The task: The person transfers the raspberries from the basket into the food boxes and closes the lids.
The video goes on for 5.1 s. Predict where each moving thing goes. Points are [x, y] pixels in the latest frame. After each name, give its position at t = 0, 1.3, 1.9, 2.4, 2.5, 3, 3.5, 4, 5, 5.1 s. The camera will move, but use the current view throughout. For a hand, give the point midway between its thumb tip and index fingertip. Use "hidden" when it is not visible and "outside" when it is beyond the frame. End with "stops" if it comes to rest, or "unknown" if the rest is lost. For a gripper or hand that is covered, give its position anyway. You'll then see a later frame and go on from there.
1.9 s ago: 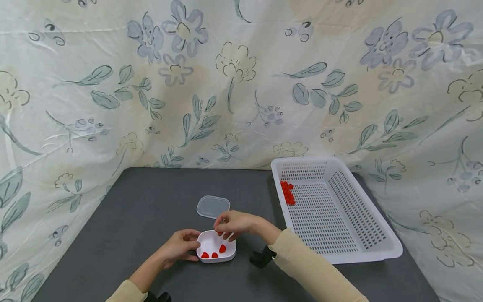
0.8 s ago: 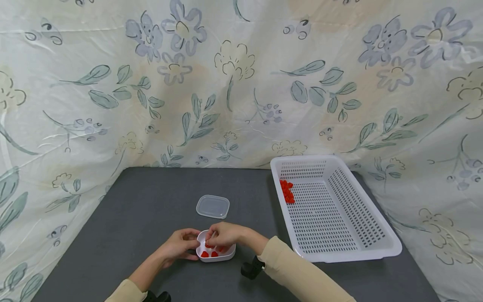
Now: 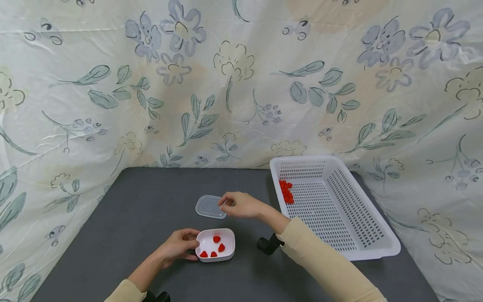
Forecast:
right hand: [221, 208] [291, 178] [298, 189] [296, 198] [296, 199] [296, 202] [292, 202] [290, 201] [288, 197] [288, 195]

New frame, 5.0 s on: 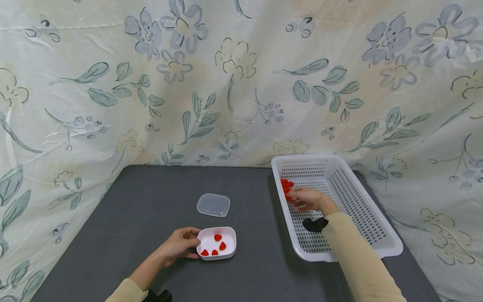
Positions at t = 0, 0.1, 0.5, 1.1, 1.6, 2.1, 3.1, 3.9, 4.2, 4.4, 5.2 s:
red raspberry: [288, 198] [288, 197] [290, 185] [272, 184] [250, 195] [228, 215] [208, 243] stops
right hand: [290, 197] [290, 196] [291, 183] [272, 183] [250, 195] [227, 214] [210, 245] [224, 208] [236, 191] [249, 179] [292, 183]

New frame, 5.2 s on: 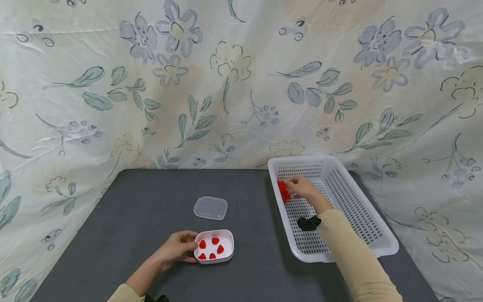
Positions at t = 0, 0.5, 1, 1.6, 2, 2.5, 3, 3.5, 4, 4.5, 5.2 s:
red raspberry: hidden [285, 199] [285, 201] [286, 201] [285, 201] [286, 195] [287, 186] [276, 180] [257, 188] [238, 199] [215, 226]
right hand: [289, 183] [289, 198] [288, 200] [286, 200] [285, 199] [287, 192] [287, 185] [277, 181] [256, 187] [237, 198] [213, 225]

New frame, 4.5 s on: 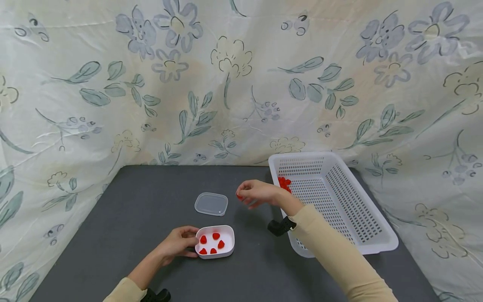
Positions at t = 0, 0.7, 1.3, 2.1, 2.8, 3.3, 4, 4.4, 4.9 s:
red raspberry: [239, 196] [216, 223] [208, 239] [216, 241] stops
right hand: [239, 195] [215, 222] [208, 242] [213, 217] [249, 174] [279, 169] [294, 184] [293, 189] [294, 196]

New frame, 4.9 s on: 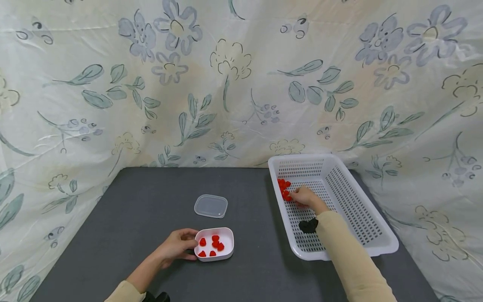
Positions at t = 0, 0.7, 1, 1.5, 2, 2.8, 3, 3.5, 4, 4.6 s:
red raspberry: [288, 198] [286, 201] [286, 201] [286, 202] [287, 191] [264, 180] [252, 185] [228, 204] [216, 223] [210, 240]
right hand: [294, 198] [288, 202] [287, 201] [285, 201] [288, 190] [265, 179] [252, 185] [228, 205] [215, 225] [209, 242]

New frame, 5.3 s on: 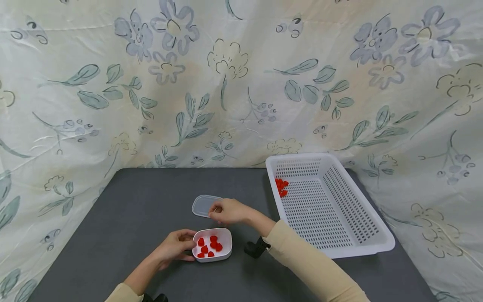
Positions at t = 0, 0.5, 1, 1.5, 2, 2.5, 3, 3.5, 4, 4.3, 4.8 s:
red raspberry: [283, 193] [283, 193] [283, 193] [283, 193] [283, 193] [283, 193] [284, 196] [283, 200] [285, 195] [283, 188] [275, 179]
right hand: [210, 216] [242, 177] [278, 170] [291, 187] [291, 197] [288, 195] [286, 195] [282, 199] [286, 194] [283, 187] [275, 178]

